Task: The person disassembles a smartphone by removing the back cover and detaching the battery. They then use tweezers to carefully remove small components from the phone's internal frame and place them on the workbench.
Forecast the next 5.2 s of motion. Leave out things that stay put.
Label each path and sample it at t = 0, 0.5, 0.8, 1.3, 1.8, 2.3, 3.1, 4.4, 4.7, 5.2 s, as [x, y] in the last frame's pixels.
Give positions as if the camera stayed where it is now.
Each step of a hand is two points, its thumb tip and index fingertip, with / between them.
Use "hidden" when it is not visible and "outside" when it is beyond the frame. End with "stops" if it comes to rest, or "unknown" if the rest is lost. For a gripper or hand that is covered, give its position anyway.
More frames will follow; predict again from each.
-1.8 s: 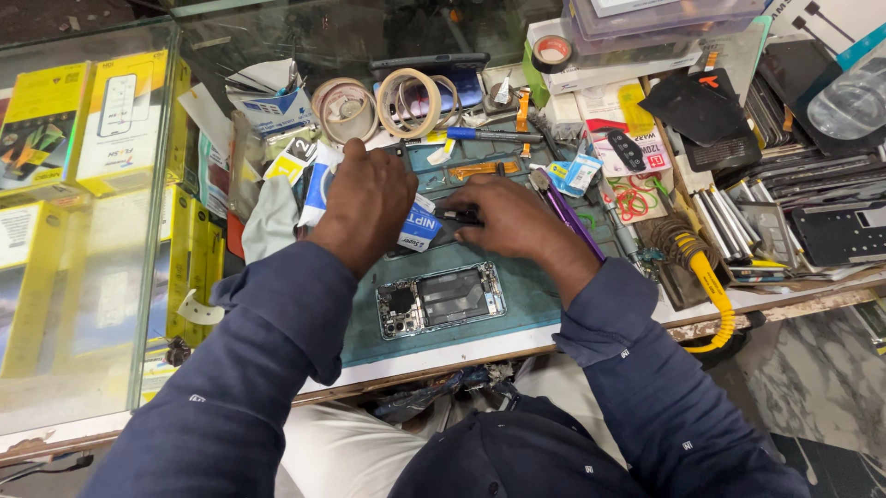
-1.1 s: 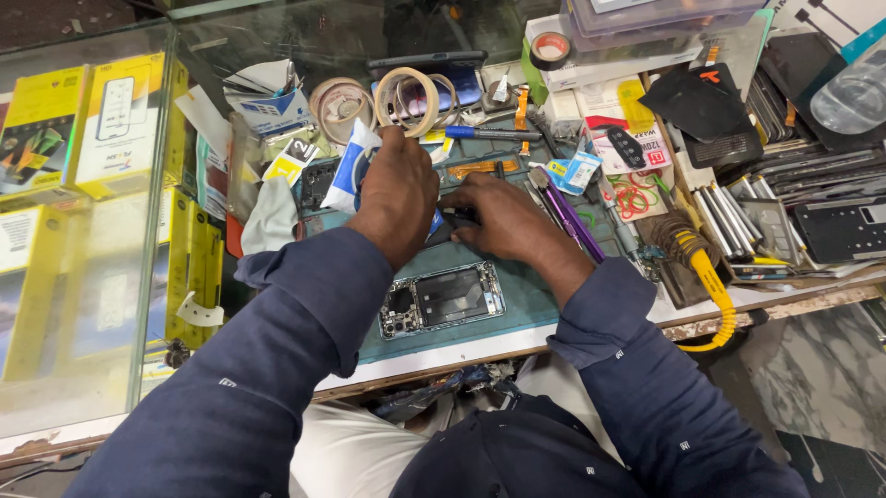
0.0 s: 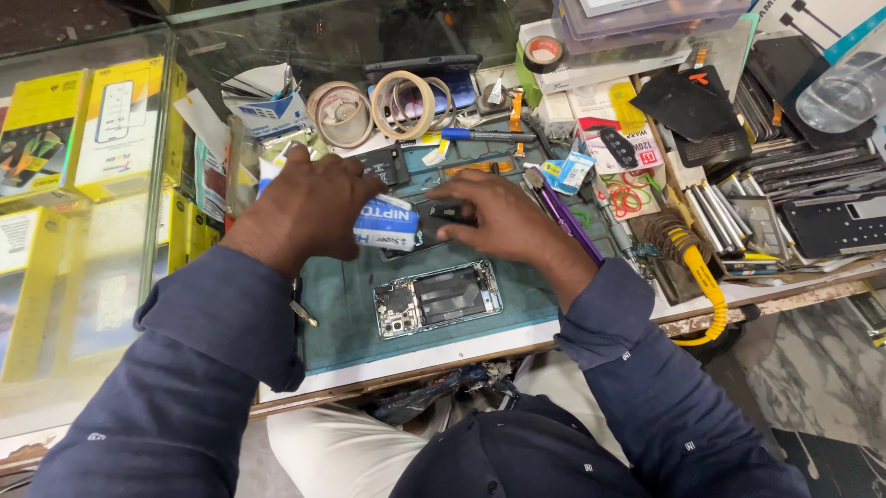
blue and white Nipton packet: [353, 210] [362, 221] [359, 238] [352, 243] [320, 164] [329, 185] [319, 200] stops
small black speaker module: [451, 212] [459, 214] [459, 214] [459, 214] [459, 214] [450, 214] [429, 236] [420, 238] [403, 228] [414, 234]
left hand: [347, 253]/[379, 191] [373, 251]/[373, 176] [368, 258]/[369, 182] [367, 233]/[371, 181] [340, 210]/[314, 111] [372, 225]/[333, 130] [418, 230]/[419, 228] [406, 227]/[408, 232] [386, 218]/[390, 222] [400, 220]/[401, 225]
right hand: [444, 239]/[430, 198] [449, 248]/[431, 166] [438, 261]/[414, 182] [443, 253]/[424, 176] [478, 216]/[462, 177] [469, 227]/[461, 202] [462, 231]/[453, 224] [454, 231]/[448, 222] [454, 214]/[451, 207] [440, 222]/[436, 219]

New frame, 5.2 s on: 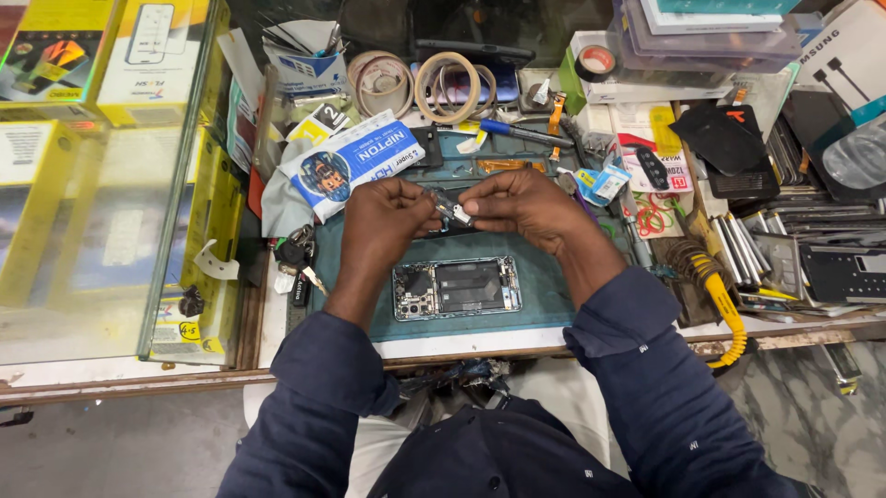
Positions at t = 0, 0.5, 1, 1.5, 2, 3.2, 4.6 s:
small black speaker module: [453, 210] [439, 203] [413, 197] [421, 201] [470, 194] [477, 198] [542, 225]
left hand: [433, 196]/[432, 202] [413, 192]/[414, 191] [387, 184]/[386, 190] [395, 189]/[396, 194] [445, 192]/[451, 176] [441, 215]/[449, 208] [459, 223]/[414, 184]
right hand: [472, 204]/[465, 202] [481, 205]/[473, 193] [470, 211]/[455, 203] [494, 190]/[483, 175] [495, 189]/[485, 183] [498, 219]/[501, 189] [557, 239]/[561, 217]

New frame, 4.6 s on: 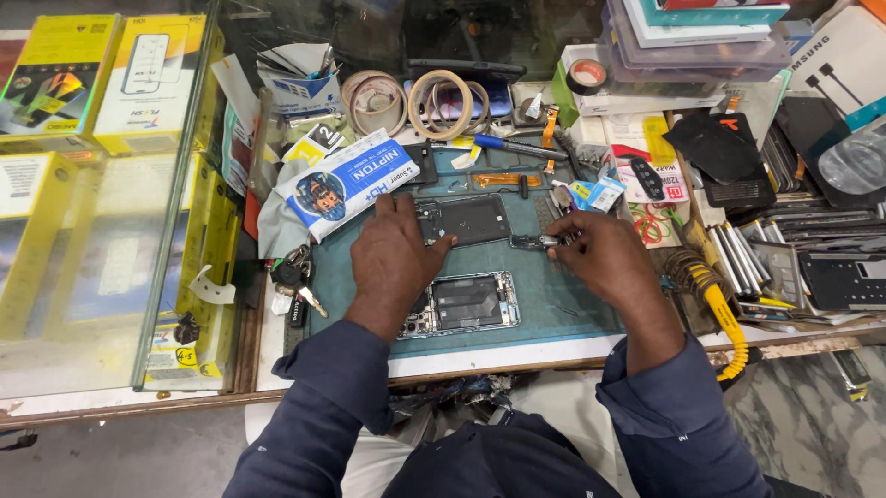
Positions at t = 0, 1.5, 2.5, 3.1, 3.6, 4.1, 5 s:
opened smartphone frame: [457, 304] [457, 304] [457, 304] [473, 296] [482, 288] [492, 298] [473, 313]
black square motherboard cover: [428, 223] [429, 253] [363, 277] stops
left hand: [452, 243]/[406, 205] [437, 285]/[412, 216] [373, 296]/[348, 249] [480, 341]/[474, 258] [492, 322]/[483, 247] [471, 285]/[473, 248] [454, 285]/[457, 287]
right hand: [550, 256]/[553, 234] [434, 309]/[441, 215] [506, 335]/[513, 253] [511, 338]/[522, 233] [507, 310]/[517, 242] [508, 267]/[503, 239] [493, 287]/[494, 248]

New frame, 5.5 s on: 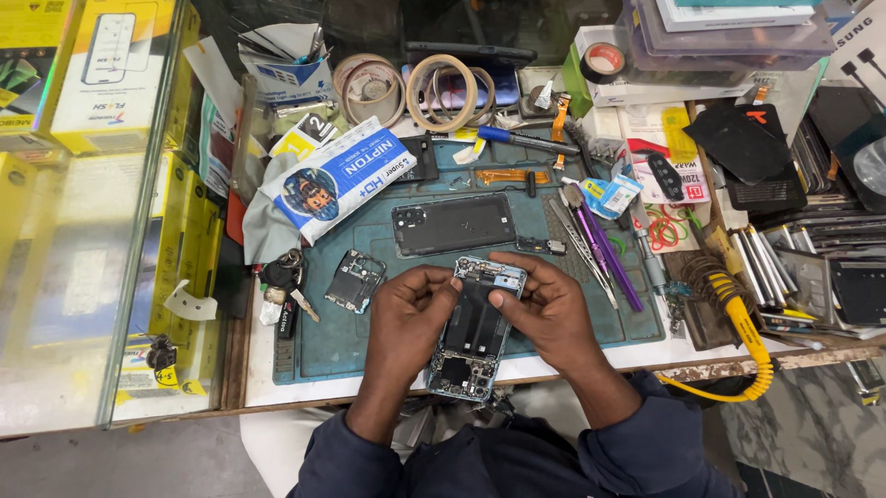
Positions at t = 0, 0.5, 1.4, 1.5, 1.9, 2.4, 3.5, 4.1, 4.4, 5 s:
right hand: [494, 299]/[494, 257] [493, 299]/[487, 260] [480, 284]/[465, 256] [478, 282]/[469, 249] [479, 279]/[476, 250] [482, 275]/[475, 254] [478, 276]/[472, 264] [483, 283]/[480, 272] [485, 288]/[482, 278] [483, 292]/[487, 277]

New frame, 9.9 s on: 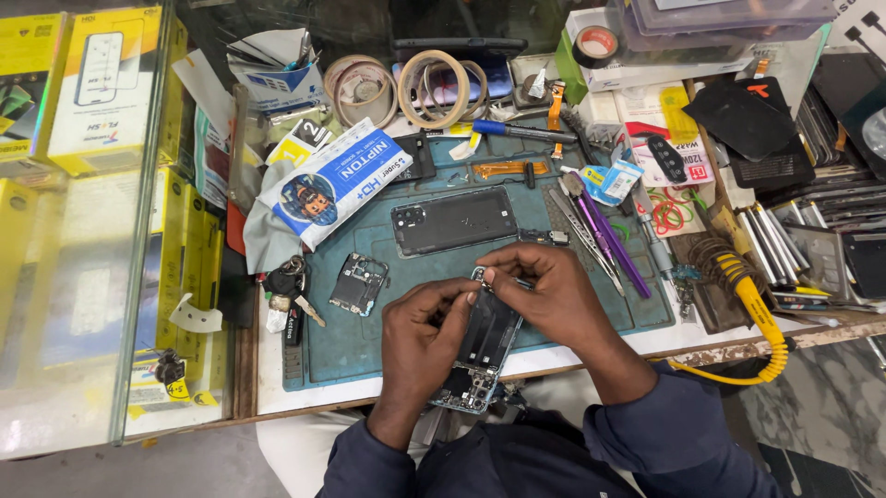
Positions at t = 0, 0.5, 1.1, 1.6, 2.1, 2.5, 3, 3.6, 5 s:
left hand: [468, 296]/[473, 282] [468, 297]/[472, 282] [465, 296]/[470, 283] [466, 295]/[457, 274] stops

